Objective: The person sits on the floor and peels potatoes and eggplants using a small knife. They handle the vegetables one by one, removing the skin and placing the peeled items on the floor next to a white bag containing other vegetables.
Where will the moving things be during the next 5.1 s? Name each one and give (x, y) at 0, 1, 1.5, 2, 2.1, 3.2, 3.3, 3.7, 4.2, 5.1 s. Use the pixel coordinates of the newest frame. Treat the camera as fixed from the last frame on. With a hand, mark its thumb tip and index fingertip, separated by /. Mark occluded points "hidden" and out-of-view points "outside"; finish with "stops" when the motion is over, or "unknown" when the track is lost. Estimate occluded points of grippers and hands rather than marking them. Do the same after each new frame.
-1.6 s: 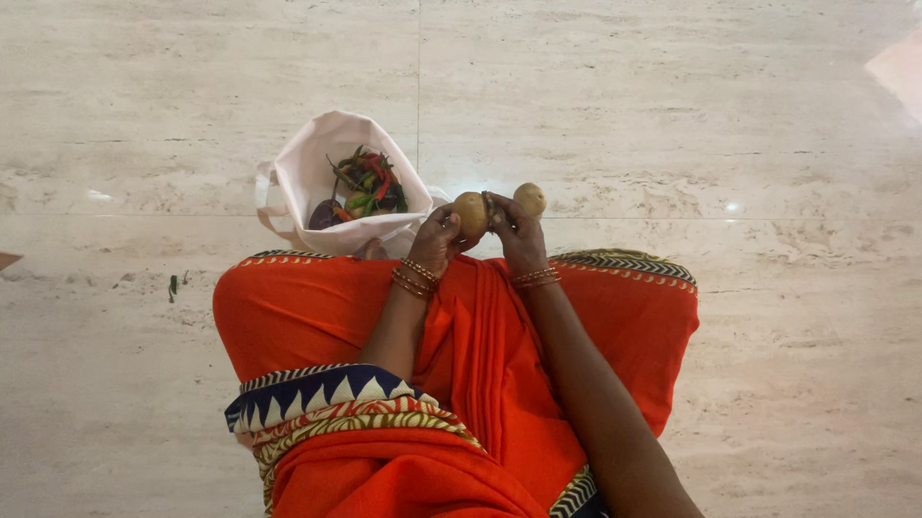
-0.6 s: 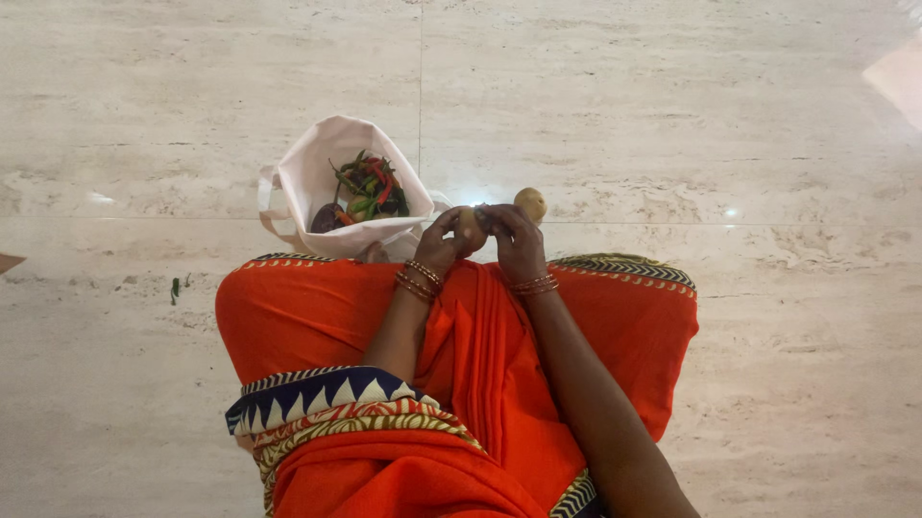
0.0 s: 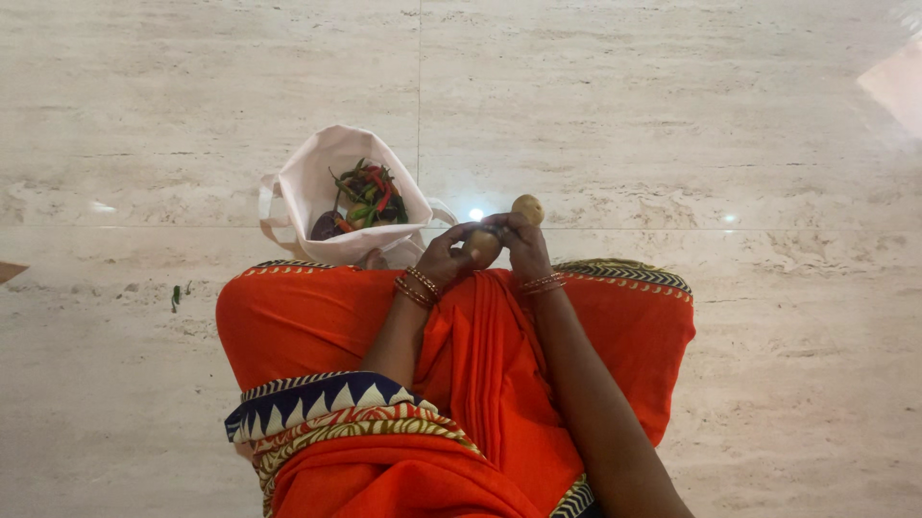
oval potato: (483, 248) (457, 229) (459, 223) (459, 219) (460, 219) (455, 222) (455, 222) (461, 228) (467, 235) (459, 226)
small dark green scrubbing cloth: (494, 229) (472, 229) (479, 224) (483, 223) (484, 224) (478, 226) (478, 226) (478, 228) (486, 223) (479, 233)
left hand: (478, 254)/(482, 228) (462, 233)/(447, 223) (459, 228)/(452, 213) (458, 228)/(444, 210) (459, 229)/(444, 207) (463, 229)/(442, 212) (463, 229)/(446, 212) (463, 229)/(456, 216) (460, 228)/(469, 223) (459, 229)/(463, 227)
right hand: (501, 230)/(489, 223) (480, 238)/(467, 219) (482, 236)/(479, 214) (484, 233)/(484, 214) (484, 234)/(486, 216) (477, 239)/(480, 214) (477, 239)/(478, 215) (482, 236)/(476, 216) (489, 230)/(484, 211) (475, 243)/(476, 220)

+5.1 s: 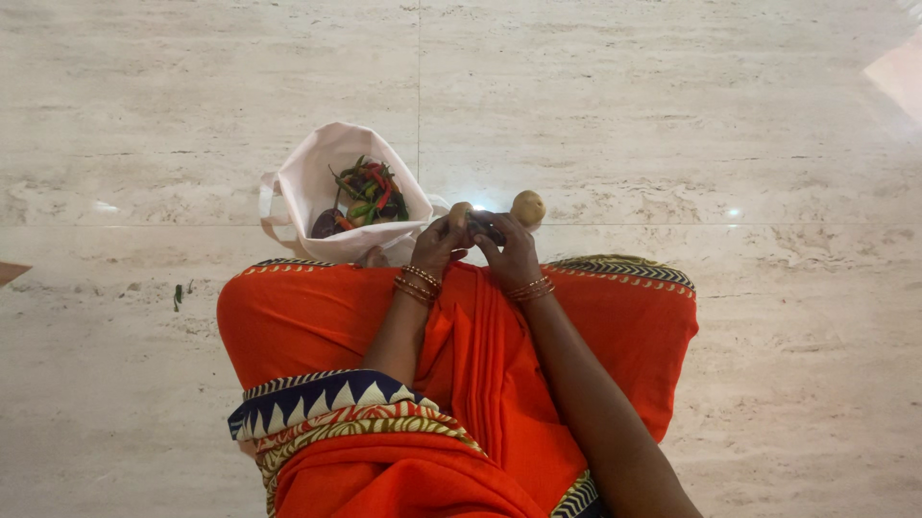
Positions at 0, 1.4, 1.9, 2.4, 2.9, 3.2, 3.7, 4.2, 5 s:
oval potato: (460, 220) (504, 195) (511, 189) (509, 197) stops
small dark green scrubbing cloth: (480, 227) (612, 162) (582, 157) (574, 157) (582, 177) (579, 176) (575, 178) (573, 183) (555, 197)
red chili pepper: (386, 189) (386, 189) (386, 189) (386, 189) (386, 189) (386, 189) (386, 189) (386, 189) (402, 170)
left hand: (460, 222)/(464, 221) (516, 211)/(492, 183) (519, 204)/(498, 182) (470, 146)/(463, 141) (352, 190)/(339, 185) (358, 208)/(340, 204) (362, 196)/(350, 186) (392, 202)/(383, 194) (407, 189)/(407, 181)
right hand: (476, 237)/(477, 214) (612, 172)/(623, 156) (584, 165)/(591, 149) (577, 167)/(582, 153) (584, 184)/(589, 169) (583, 183)/(588, 170) (579, 186)/(583, 171) (576, 191)/(580, 175) (557, 202)/(560, 186)

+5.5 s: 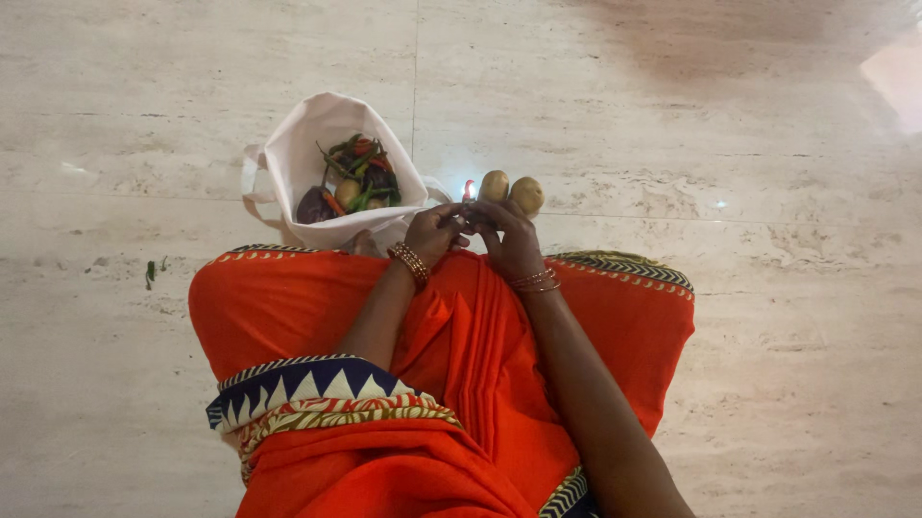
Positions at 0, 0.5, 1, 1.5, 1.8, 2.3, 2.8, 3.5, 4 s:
left hand: (463, 221)/(471, 210) (463, 220)/(470, 220) (466, 223)/(470, 218) (462, 217)/(464, 209) (467, 219)/(459, 202) stops

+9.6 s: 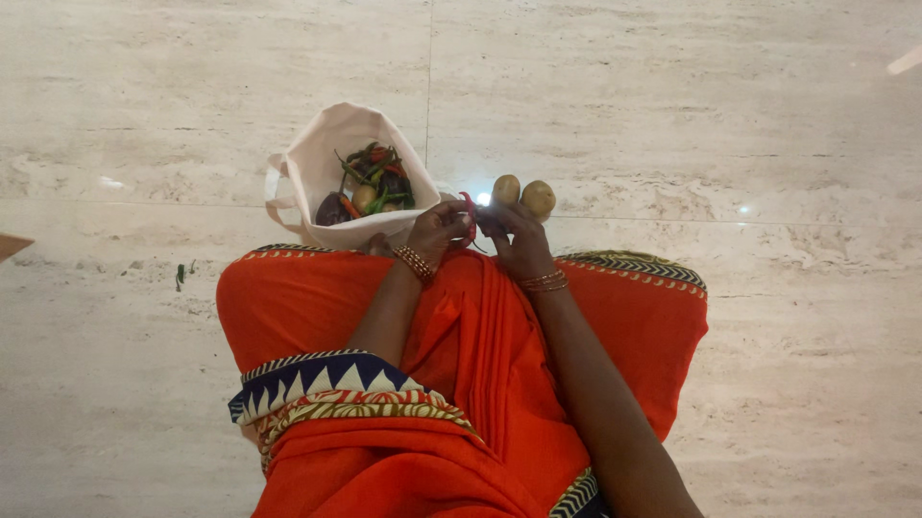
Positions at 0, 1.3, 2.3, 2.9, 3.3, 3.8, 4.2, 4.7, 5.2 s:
small dark green scrubbing cloth: (484, 217) (474, 224) (474, 225) (492, 217) (482, 223) (506, 213) (577, 182) stops
red chili pepper: (471, 216) (461, 207) (467, 208) (478, 226) (477, 213) (478, 223) (478, 201) (470, 180) (484, 189)
left hand: (470, 221)/(471, 207) (462, 213)/(463, 207) (468, 222)/(467, 205) (477, 239)/(482, 221) (473, 234)/(478, 220) (474, 238)/(478, 226) (475, 213)/(472, 207) (470, 196)/(459, 177) (531, 219)/(522, 165)
right hand: (492, 227)/(478, 211) (483, 236)/(469, 218) (486, 238)/(472, 220) (498, 221)/(487, 205) (493, 231)/(479, 217) (512, 221)/(505, 204) (573, 178)/(580, 177) stops

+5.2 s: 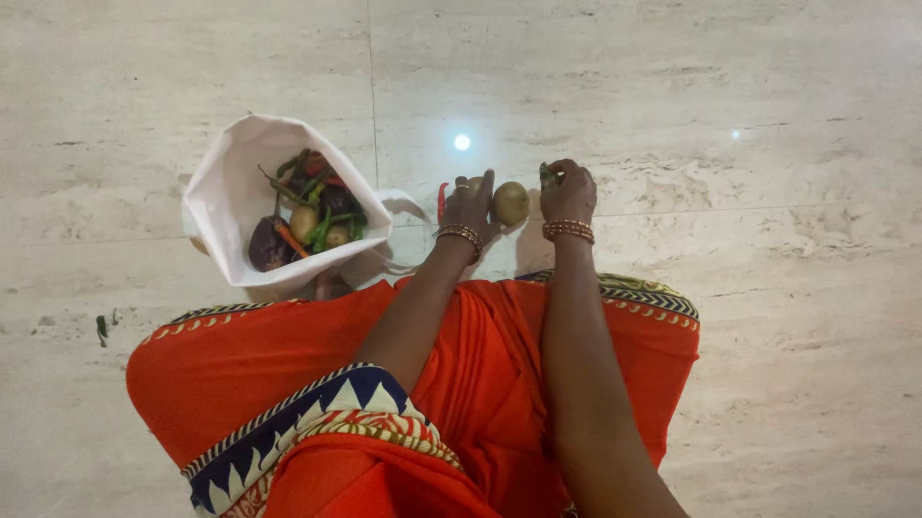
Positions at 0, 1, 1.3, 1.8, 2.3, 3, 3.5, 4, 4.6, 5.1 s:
oval potato: (475, 190) (508, 175) (511, 171) (520, 164) (518, 177) stops
round potato: (510, 203) (539, 184) (544, 176) stops
small dark green scrubbing cloth: (549, 176) (555, 176) (561, 168) (562, 162) (557, 169) (557, 162) (560, 168) (549, 165) (541, 167) (454, 198)
green chili pepper: hidden hidden hidden hidden hidden hidden hidden hidden (348, 181) (397, 192)
left hand: (501, 231)/(486, 170) (527, 211)/(525, 171) (532, 193)/(523, 166) (528, 194)/(536, 153) (507, 220)/(502, 176) (378, 218)/(376, 207) (325, 223)/(318, 217) (361, 240)/(341, 218) (351, 208)/(340, 200) (400, 210)/(397, 200)
right hand: (547, 175)/(552, 172) (548, 184)/(556, 169) (547, 179)/(560, 160) (551, 169)/(564, 153) (553, 175)/(558, 163) (558, 171)/(557, 156) (553, 170)/(556, 159) (547, 173)/(548, 159) (539, 175)/(539, 159) (457, 212)/(461, 189)

